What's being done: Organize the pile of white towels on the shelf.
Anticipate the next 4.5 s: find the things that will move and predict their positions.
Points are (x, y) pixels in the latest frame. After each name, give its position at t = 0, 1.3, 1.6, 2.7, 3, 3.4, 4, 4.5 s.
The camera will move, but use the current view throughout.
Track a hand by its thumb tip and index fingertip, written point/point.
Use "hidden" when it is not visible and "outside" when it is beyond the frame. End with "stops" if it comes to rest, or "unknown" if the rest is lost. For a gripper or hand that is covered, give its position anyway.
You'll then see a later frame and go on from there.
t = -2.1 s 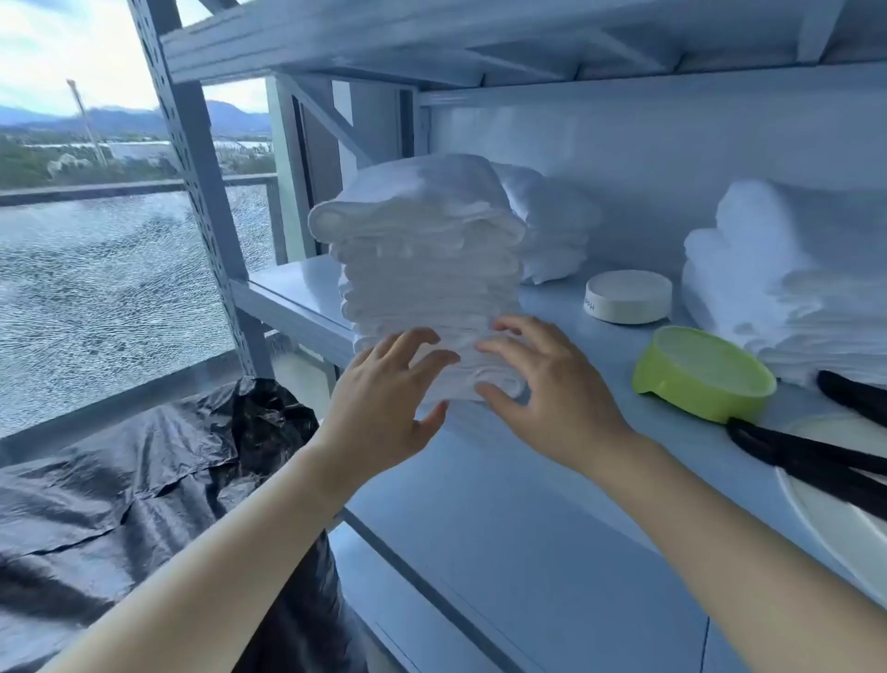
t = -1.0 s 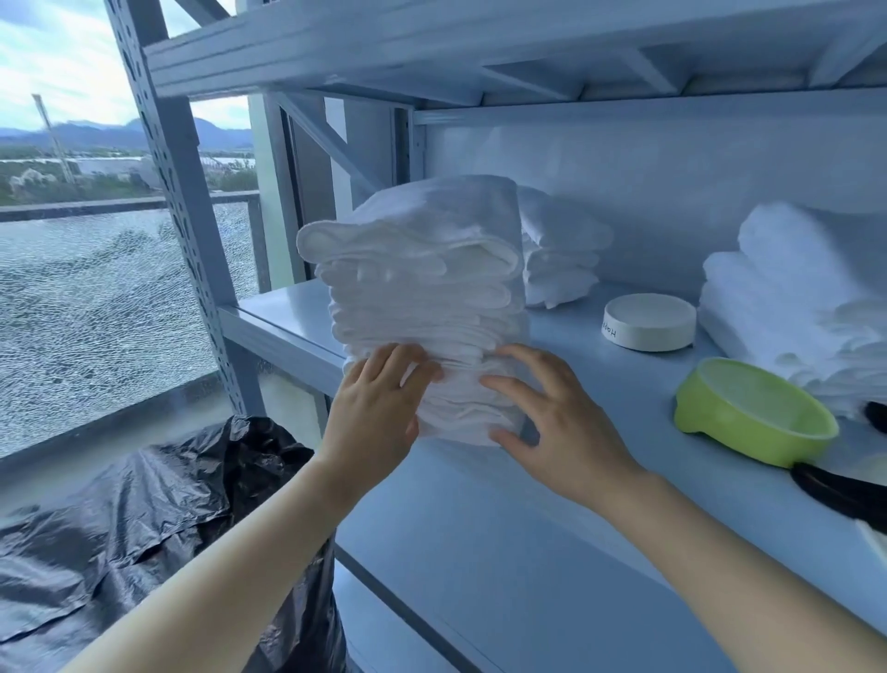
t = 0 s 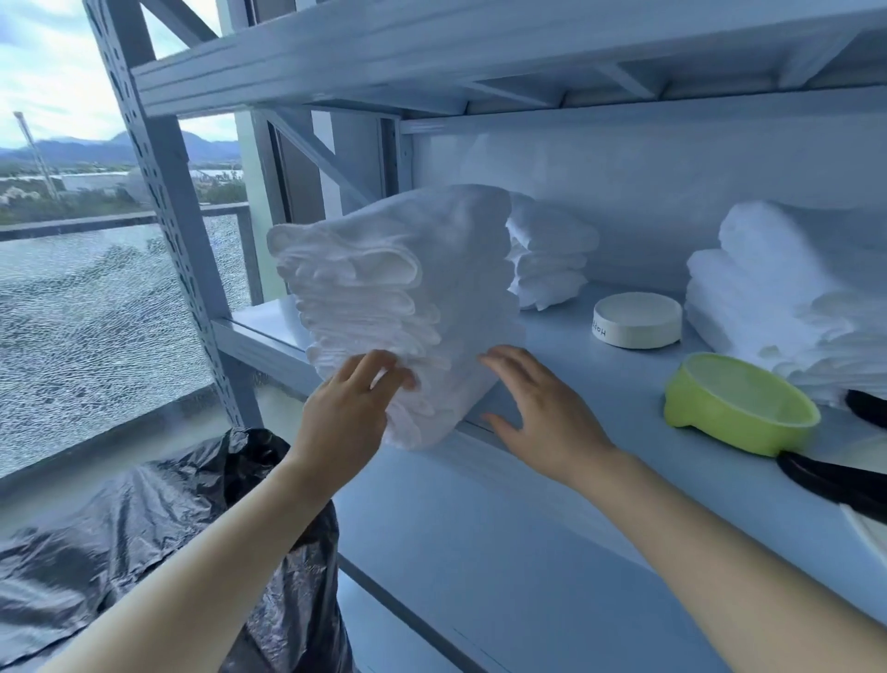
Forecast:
tall stack of white towels: (409, 303) (476, 299) (487, 296) (481, 288) (479, 286) (467, 283) (419, 276) (396, 268)
left hand: (371, 418)/(407, 389) (418, 420)/(432, 378) (428, 418)/(429, 372) (426, 416)/(430, 368) (429, 403)/(445, 361) (470, 369)/(480, 330) (465, 376)/(473, 335) (445, 360)/(457, 322)
right hand: (484, 410)/(479, 353) (470, 392)/(448, 337) (473, 398)/(449, 339) (478, 385)/(463, 336) (481, 380)/(467, 345) (503, 360)/(505, 323) (520, 358)/(524, 323) (522, 341)/(526, 305)

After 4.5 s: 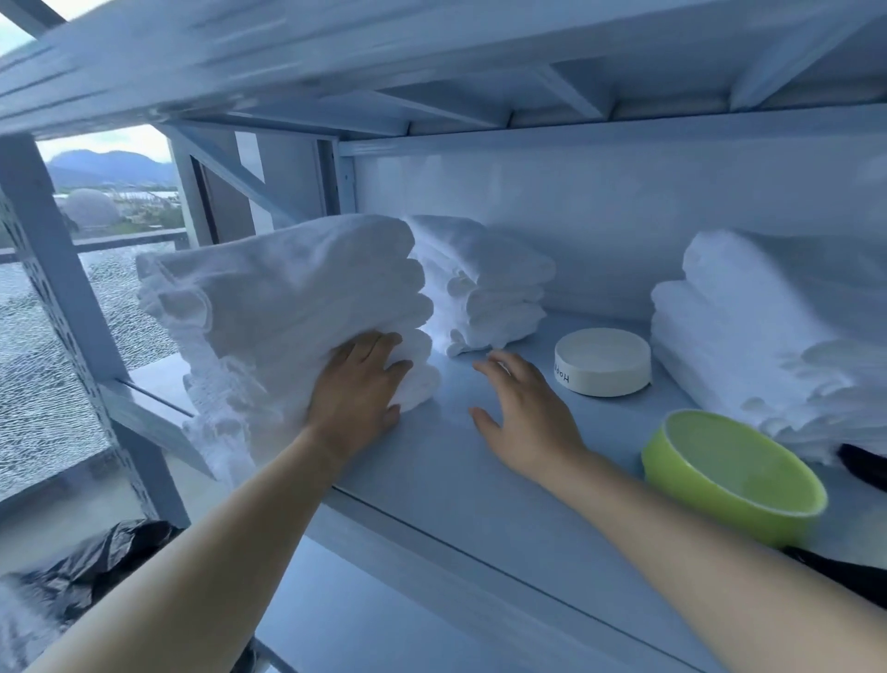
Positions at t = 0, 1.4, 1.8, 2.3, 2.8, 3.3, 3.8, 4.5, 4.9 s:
tall stack of white towels: (288, 340) (330, 308) stops
left hand: (383, 428)/(396, 380) (495, 306)/(499, 257) (465, 302)/(480, 263) (466, 303)/(477, 269) (477, 304)/(497, 269) (512, 351)/(511, 285) (491, 340)/(505, 278) (477, 332)/(511, 280) (477, 332)/(512, 282)
right hand: (473, 404)/(475, 359) (517, 318)/(523, 277) (518, 312)/(520, 260) (511, 296)/(498, 256) (532, 303)/(517, 267) (526, 350)/(523, 266) (523, 333)/(516, 257) (521, 324)/(515, 257) (541, 307)/(515, 262)

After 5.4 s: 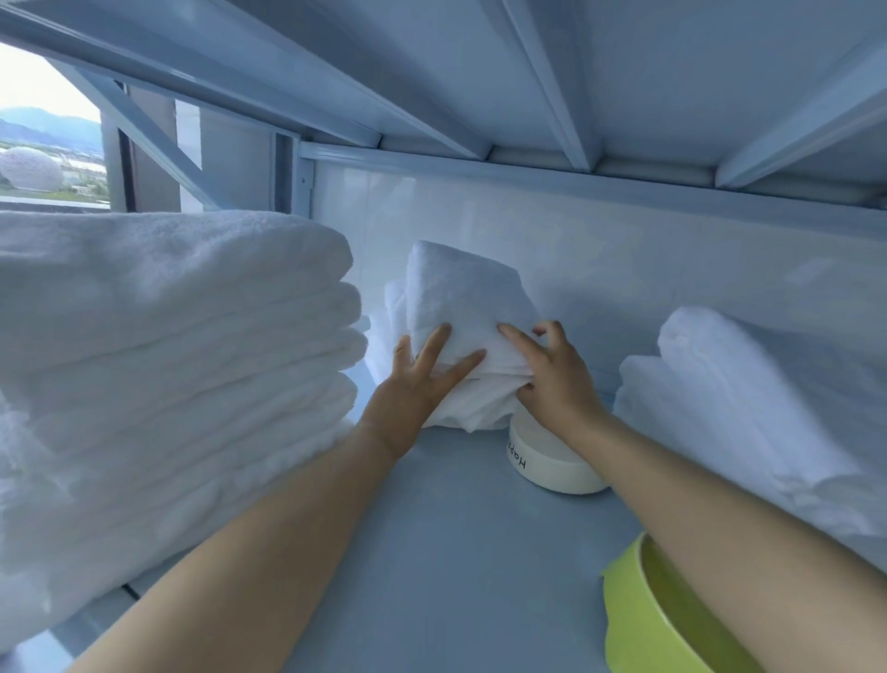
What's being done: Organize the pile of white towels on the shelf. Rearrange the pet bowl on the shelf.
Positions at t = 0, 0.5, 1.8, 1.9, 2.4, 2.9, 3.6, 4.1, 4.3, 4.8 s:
short loose stack of white towels: (457, 337) (452, 336) (434, 320) stops
stack of thin white towels: (755, 423) (755, 423) (755, 423) (755, 423) (755, 423) (755, 423) (831, 463) (796, 445) (776, 437) (774, 437)
left hand: (411, 401)/(485, 357) (429, 385)/(459, 323) (434, 388)/(453, 313) (455, 401)/(469, 322) (547, 423)/(550, 385) (847, 519)/(843, 408) (760, 554)/(816, 446) (731, 506)/(772, 394) (710, 489)/(771, 395) (733, 494)/(787, 412)
right hand: (532, 381)/(503, 325) (486, 386)/(484, 318) (522, 386)/(506, 317) (532, 390)/(516, 325) (601, 413)/(586, 373) (854, 489)/(857, 441) (882, 574)/(868, 444) (863, 528)/(857, 426) (830, 524)/(821, 421) (833, 529)/(819, 427)

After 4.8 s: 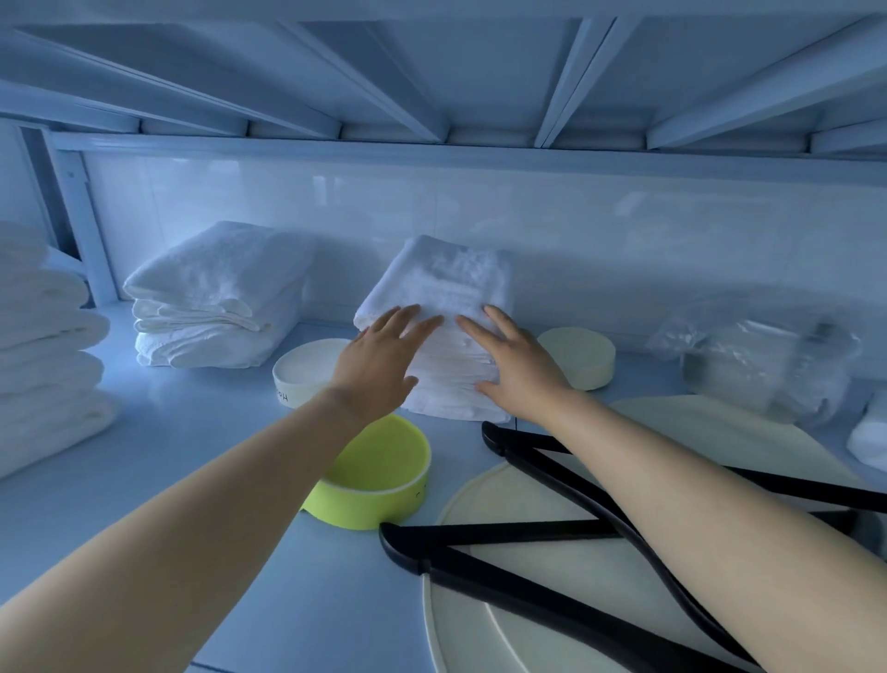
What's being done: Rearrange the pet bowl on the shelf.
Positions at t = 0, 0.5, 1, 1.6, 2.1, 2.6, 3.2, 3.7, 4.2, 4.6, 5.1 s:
white 'Happy' pet bowl: (308, 372) (308, 372) (308, 372) (312, 372) (305, 374) (286, 370) (246, 375) (234, 398) (233, 394) (232, 399) (226, 401)
left hand: (415, 375)/(435, 308) (353, 402)/(370, 371) (304, 399)/(311, 365) (312, 411)/(326, 372) (314, 409)/(321, 373) (288, 397)/(289, 373) (224, 335)/(207, 306) (197, 379)/(212, 358) (213, 427)/(234, 415) (209, 429)/(225, 420) (206, 434)/(223, 406)
right hand: (480, 382)/(460, 314) (422, 430)/(405, 388) (336, 404)/(337, 386) (351, 385)/(375, 415) (362, 391)/(357, 387) (361, 391)/(356, 378) (250, 414)/(259, 392) (237, 419)/(249, 427) (235, 423)/(233, 426) (235, 430)/(238, 422) (253, 423)/(255, 396)

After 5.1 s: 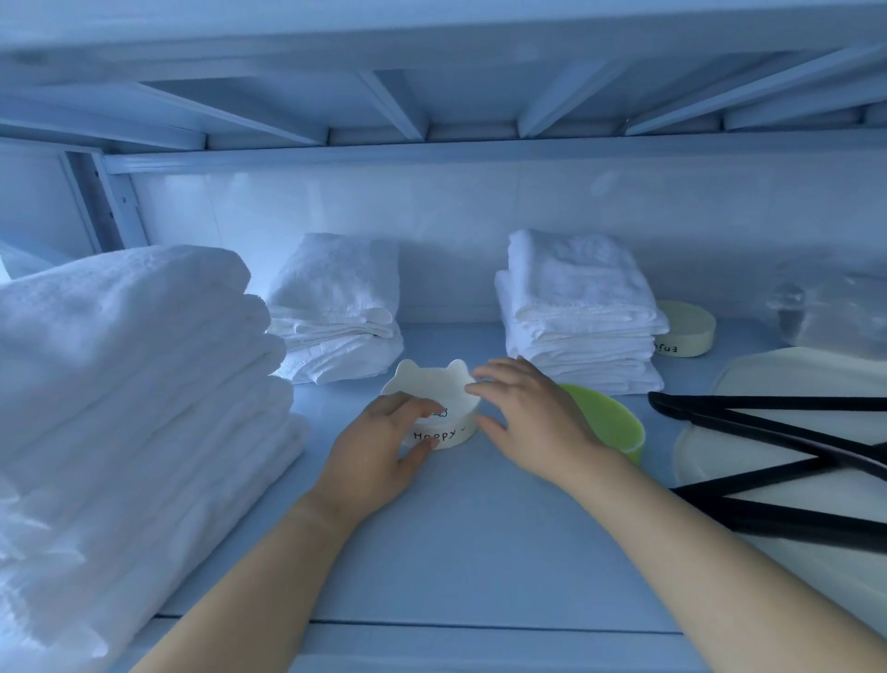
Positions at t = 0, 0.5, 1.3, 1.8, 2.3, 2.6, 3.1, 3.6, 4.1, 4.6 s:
lime green pet bowl: (606, 427) (585, 428) (617, 415) (594, 431) (584, 421) (583, 420) (583, 434) (594, 437) (591, 439) (585, 430)
left hand: (430, 437)/(440, 408) (561, 462)/(571, 386) (548, 407)/(572, 368) (566, 360)/(576, 354) (551, 397)/(577, 357) (565, 435)/(570, 437) (594, 473)/(575, 462) (606, 479)/(585, 465) (612, 479)/(590, 461) (612, 468)/(593, 458)
right hand: (480, 419)/(470, 394) (566, 469)/(565, 416) (607, 431)/(597, 367) (627, 465)/(600, 431) (621, 444)/(619, 449) (609, 456)/(608, 448) (610, 470)/(603, 451) (627, 472)/(618, 457) (628, 465)/(623, 461) (628, 465)/(618, 449)

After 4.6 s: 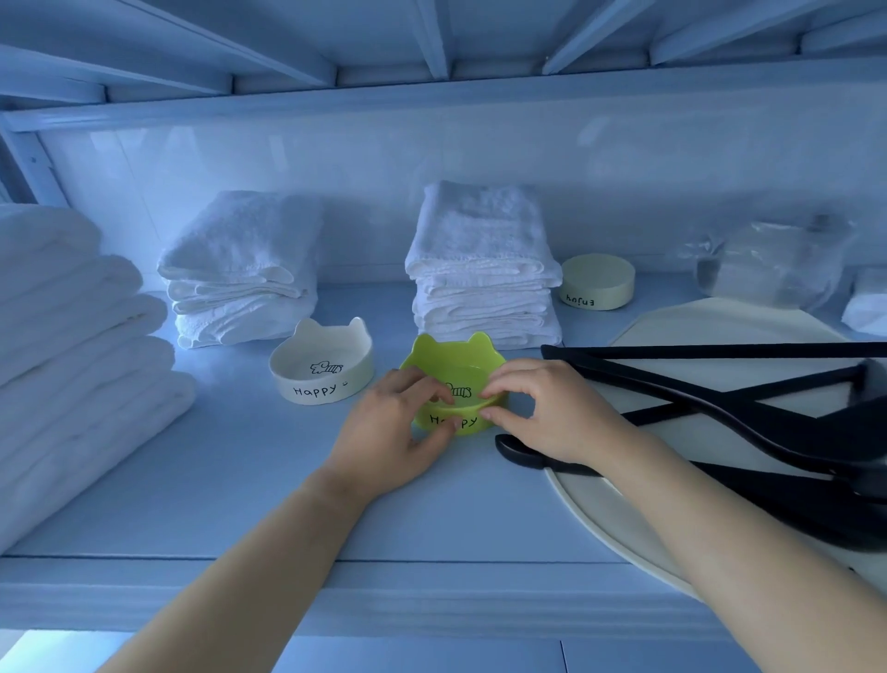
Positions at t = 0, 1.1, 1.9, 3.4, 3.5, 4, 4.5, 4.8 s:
cream 'Enjoy' pet bowl: (596, 282) (596, 282) (596, 282) (597, 283) (602, 284) (616, 267) (599, 282) (614, 282)
left hand: (455, 416)/(449, 407) (651, 308)/(642, 297) (633, 292)/(626, 282) (601, 307)/(597, 282) (600, 306)/(595, 266) (625, 260)/(602, 248) (608, 249)/(587, 264) (621, 258)/(599, 280)
right hand: (481, 413)/(477, 398) (670, 290)/(656, 284) (660, 288)/(648, 281) (636, 297)/(621, 283) (643, 298)/(626, 279) (665, 256)/(654, 228) (645, 284)/(633, 268) (639, 301)/(630, 287)

